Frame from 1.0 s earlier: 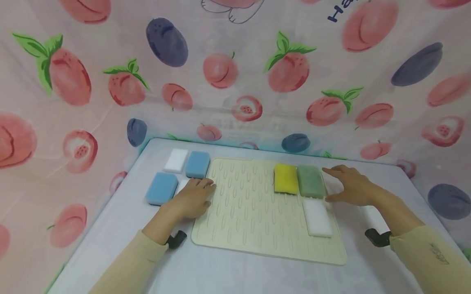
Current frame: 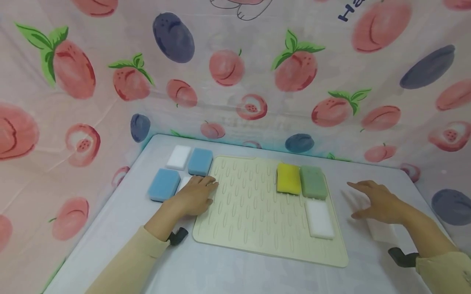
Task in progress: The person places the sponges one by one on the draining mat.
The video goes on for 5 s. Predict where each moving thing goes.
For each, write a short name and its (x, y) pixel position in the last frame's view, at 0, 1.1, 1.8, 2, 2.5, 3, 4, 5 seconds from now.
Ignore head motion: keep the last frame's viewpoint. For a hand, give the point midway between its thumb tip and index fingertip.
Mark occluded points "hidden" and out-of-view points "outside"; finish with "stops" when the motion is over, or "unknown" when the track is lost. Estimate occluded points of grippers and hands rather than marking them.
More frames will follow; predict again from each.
white sponge: (380, 225) (380, 225) (379, 222) (379, 222) (378, 221) (371, 217) (356, 212) (333, 209)
right hand: (348, 200) (368, 217) (369, 221) (369, 221) (367, 219) (361, 217) (344, 212) (320, 207)

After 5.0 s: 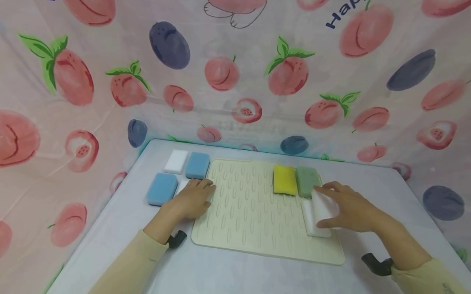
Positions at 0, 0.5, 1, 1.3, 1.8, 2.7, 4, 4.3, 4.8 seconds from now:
white sponge: (327, 207) (315, 206) (306, 208) (301, 209) (293, 212) (287, 216) stops
right hand: (315, 206) (304, 205) (296, 206) (291, 207) (283, 211) (277, 214) (283, 201) (286, 197) (295, 191)

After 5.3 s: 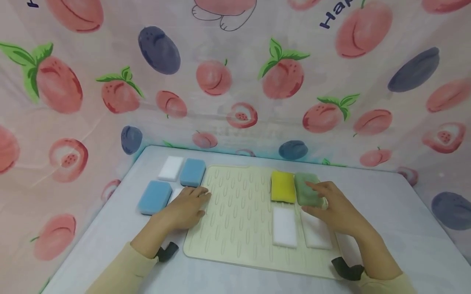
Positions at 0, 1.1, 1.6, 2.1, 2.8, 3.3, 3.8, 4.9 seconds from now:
right hand: (304, 194) (319, 196) (323, 197) (324, 202) (324, 206) stops

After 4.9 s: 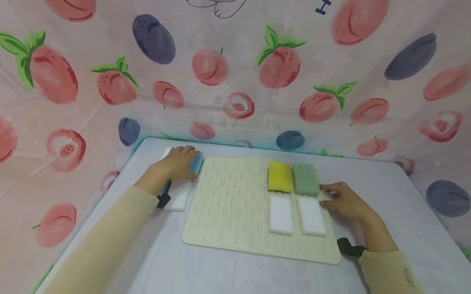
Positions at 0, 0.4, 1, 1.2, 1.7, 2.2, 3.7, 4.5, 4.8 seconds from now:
blue sponge: (192, 163) (192, 163) (193, 163) (193, 163) (196, 162) (202, 162) (214, 168) stops
left hand: (200, 163) (202, 163) (203, 163) (203, 162) (206, 160) (213, 161) (226, 167) stops

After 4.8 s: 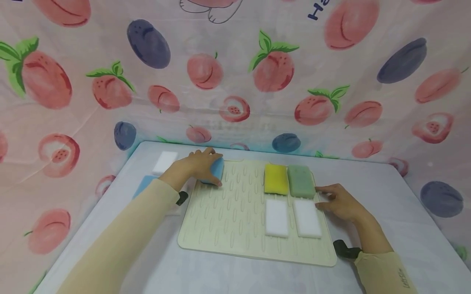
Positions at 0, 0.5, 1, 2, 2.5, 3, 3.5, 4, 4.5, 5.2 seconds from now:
white sponge: (175, 207) (175, 207) (175, 207) (175, 207) (175, 207) (175, 207) (175, 207) (176, 197) (178, 197) (182, 191)
left hand: (223, 170) (217, 169) (208, 171) (197, 182) (192, 189) (190, 195) (188, 199) (188, 199) (190, 197) (192, 189)

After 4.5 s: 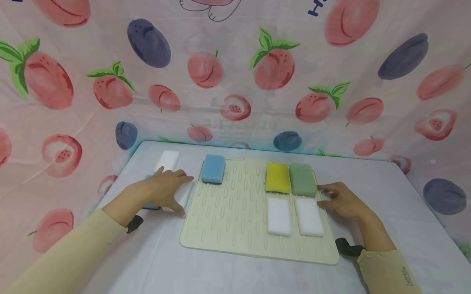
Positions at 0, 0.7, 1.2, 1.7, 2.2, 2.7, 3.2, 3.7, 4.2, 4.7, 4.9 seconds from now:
white sponge: (180, 195) (183, 188) (186, 183) (190, 178) (196, 174) (207, 168) (215, 163) (224, 163) (232, 165) (236, 169) (237, 170)
left hand: (191, 195) (194, 188) (197, 182) (202, 177) (208, 173) (217, 168) (226, 164) (235, 164) (242, 166) (247, 169) (248, 171)

